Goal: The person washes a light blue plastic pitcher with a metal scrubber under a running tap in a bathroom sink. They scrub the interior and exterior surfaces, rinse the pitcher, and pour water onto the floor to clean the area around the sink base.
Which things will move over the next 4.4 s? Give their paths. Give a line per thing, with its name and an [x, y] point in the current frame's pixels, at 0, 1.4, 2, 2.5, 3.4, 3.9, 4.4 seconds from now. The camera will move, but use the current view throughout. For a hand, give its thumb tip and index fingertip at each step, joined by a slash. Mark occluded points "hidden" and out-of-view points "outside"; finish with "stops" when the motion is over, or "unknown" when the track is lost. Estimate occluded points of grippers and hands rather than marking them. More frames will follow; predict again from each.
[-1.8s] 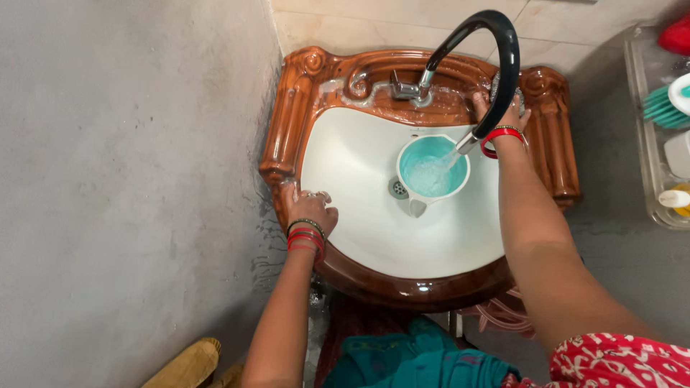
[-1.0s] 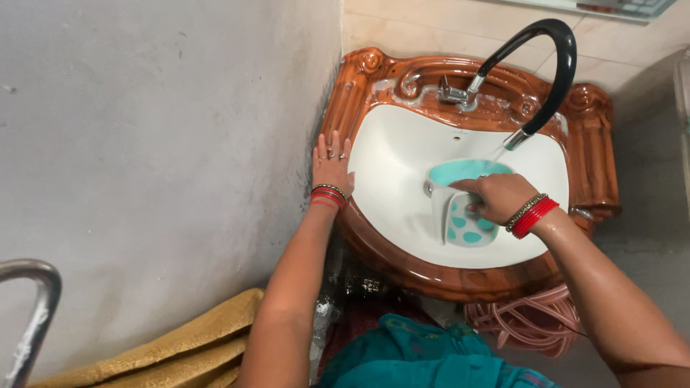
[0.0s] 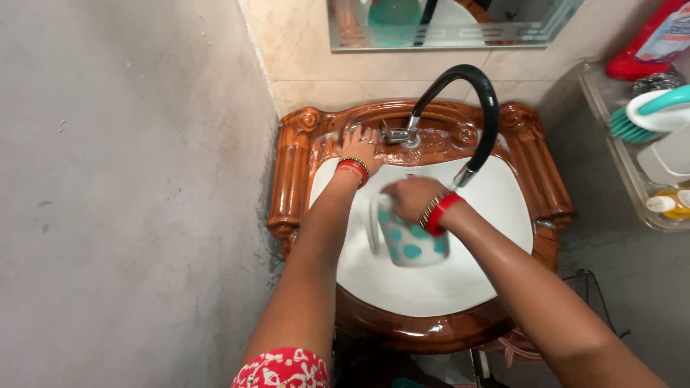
light blue and white spotted plastic pitcher: [413, 226] [430, 232] [320, 218] [301, 224] [296, 225] [315, 223] [319, 216]
steel wool scrubber: hidden [388, 229] hidden hidden hidden hidden [446, 226]
left hand: [383, 160]/[373, 133] [417, 251]/[402, 225] [314, 254]/[286, 228] [288, 272]/[254, 245] [280, 285]/[246, 251] [292, 283]/[260, 245] [297, 276]/[268, 238]
right hand: [398, 208]/[381, 192] [459, 170]/[464, 178] [347, 259]/[348, 240] [343, 247]/[348, 225] [331, 290]/[324, 272] [362, 240]/[373, 220] [452, 240]/[445, 218]

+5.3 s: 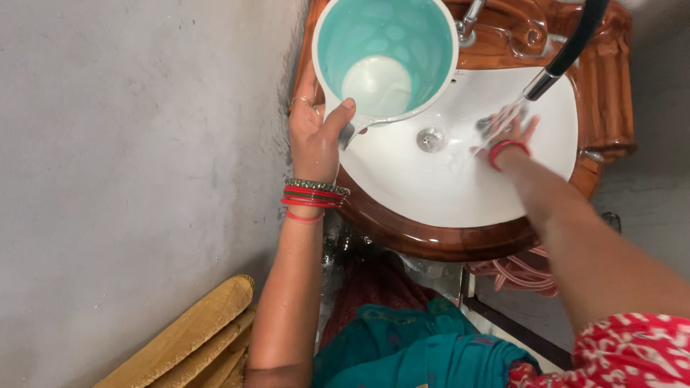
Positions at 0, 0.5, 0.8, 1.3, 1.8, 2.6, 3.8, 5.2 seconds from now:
light blue and white spotted plastic pitcher: [384, 59] [380, 56] [393, 47] [403, 54] [419, 79] [494, 123] [418, 145] [367, 151]
steel wool scrubber: [498, 122] [390, 193] [467, 121] [456, 175] [441, 143] stops
left hand: [351, 103]/[324, 52] [351, 99]/[325, 50] [360, 95]/[335, 45] [368, 97]/[339, 47] [387, 106]/[371, 59] [466, 133]/[454, 95] [397, 134]/[383, 94] [326, 141]/[247, 101]
right hand: [473, 152]/[493, 115] [396, 205]/[393, 186] [450, 146]/[470, 111] [450, 193]/[445, 169] [522, 86]/[523, 95] [453, 248]/[452, 232] [436, 246]/[455, 244] [468, 199]/[459, 202]

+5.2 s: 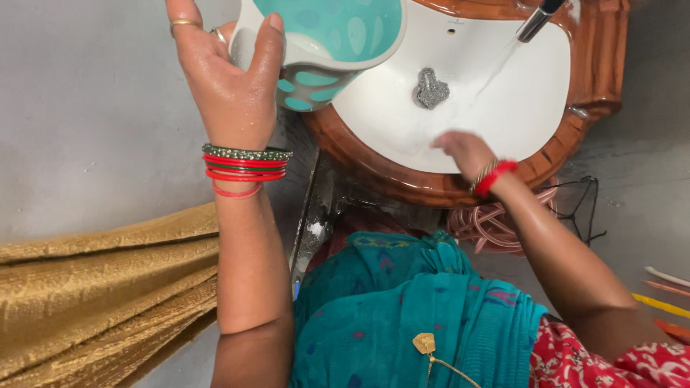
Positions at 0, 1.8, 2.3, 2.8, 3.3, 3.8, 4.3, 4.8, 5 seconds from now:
light blue and white spotted plastic pitcher: [323, 41] [315, 7] outside [259, 3] outside outside [293, 1] [295, 11] [310, 16]
steel wool scrubber: [430, 89] [430, 89] [430, 89] [431, 79] [373, 127] [388, 98] [403, 71] [457, 115] [421, 102]
left hand: [279, 24]/outside [291, 44]/[244, 6] [230, 39]/[172, 13] [233, 47]/[181, 24] [251, 34]/[198, 10] [255, 42]/[203, 18] [261, 46]/[206, 16] [269, 53]/[219, 23] [280, 54]/[230, 21]
right hand: [444, 140]/[436, 146] [366, 44]/[362, 46] [359, 111]/[363, 91] [410, 87]/[437, 72] [387, 147]/[379, 127] [324, 111]/[330, 86] [397, 116]/[404, 86] [438, 119]/[456, 112] [419, 97]/[428, 80]

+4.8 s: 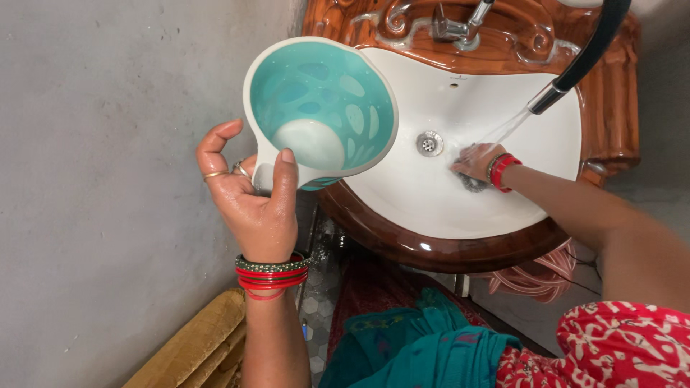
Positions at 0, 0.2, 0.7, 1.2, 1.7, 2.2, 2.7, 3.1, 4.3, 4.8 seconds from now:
light blue and white spotted plastic pitcher: [319, 113] [334, 116] [332, 114] [346, 128] [316, 132] [298, 111] [313, 104] [327, 93] [306, 74] [342, 92]
steel wool scrubber: [472, 175] [434, 158] [431, 150] [431, 150] [416, 155] [424, 136] [431, 118] [392, 171] hidden [412, 104]
left hand: [291, 154]/[240, 128] [301, 154]/[251, 124] [304, 152]/[254, 120] [302, 136]/[232, 103] [286, 153]/[235, 131] [268, 157]/[210, 132] [296, 146]/[221, 119] [308, 143]/[234, 109] [299, 124]/[213, 96] [340, 140]/[269, 100]
right hand: [450, 169]/[467, 162] [429, 145]/[438, 128] [452, 126]/[453, 132] [323, 239]/[316, 228] [406, 137]/[411, 139] [363, 156]/[355, 131] [410, 139]/[421, 114] [392, 191]/[382, 165] [323, 90]/[328, 56] [421, 149]/[405, 121]

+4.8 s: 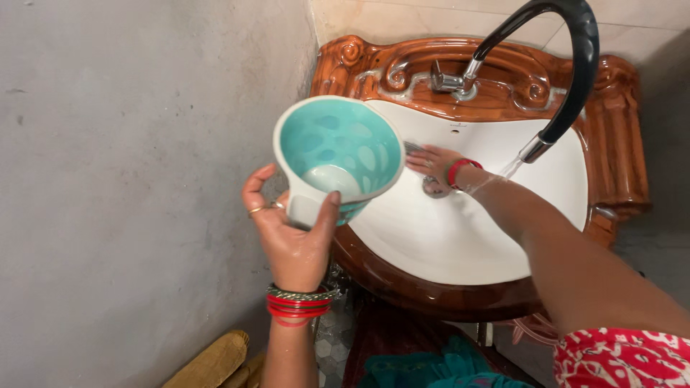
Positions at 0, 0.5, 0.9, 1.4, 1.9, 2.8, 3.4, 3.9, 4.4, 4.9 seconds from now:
light blue and white spotted plastic pitcher: [339, 157] [425, 181] [456, 197] [448, 188] [427, 167] [517, 158] [512, 125] [531, 144] [519, 135] [424, 196]
steel wool scrubber: [414, 151] [463, 227] hidden hidden hidden hidden hidden [349, 196] [397, 170] [469, 226]
left hand: [339, 198]/[277, 167] [428, 204]/[400, 172] [453, 221]/[424, 198] [439, 211]/[406, 188] [481, 171]/[474, 150] [476, 179]/[494, 180] [478, 149]/[494, 154] [510, 176]/[524, 175] [489, 163]/[510, 160] [427, 236]/[452, 223]
right hand: [429, 188]/[412, 162] [490, 168]/[490, 174] [464, 103]/[462, 105] [468, 128]/[501, 94] [471, 108]/[494, 80] [443, 214]/[443, 182] [441, 214]/[444, 184] [379, 221]/[377, 192] [395, 191]/[402, 169] [469, 154]/[469, 160]

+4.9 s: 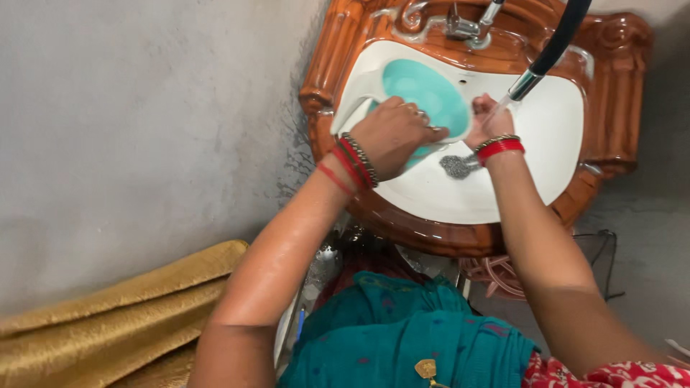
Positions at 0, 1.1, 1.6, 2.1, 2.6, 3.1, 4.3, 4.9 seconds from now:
light blue and white spotted plastic pitcher: [418, 108] [312, 176] [405, 192] [387, 166] [329, 192] [318, 216] [364, 197] [376, 171]
left hand: [416, 148]/[442, 139] [363, 188]/[337, 184] [464, 238]/[453, 237] [431, 192]/[409, 185] [368, 218]/[341, 212] [354, 248]/[327, 242] [396, 239]/[363, 235] [402, 216]/[366, 215]
right hand: [474, 96]/[473, 102] [462, 213]/[474, 218] [432, 213]/[434, 212] [502, 201]/[497, 199] [517, 92]/[520, 98] [334, 59]/[354, 38] [449, 69]/[450, 75] [347, 22]/[341, 5]

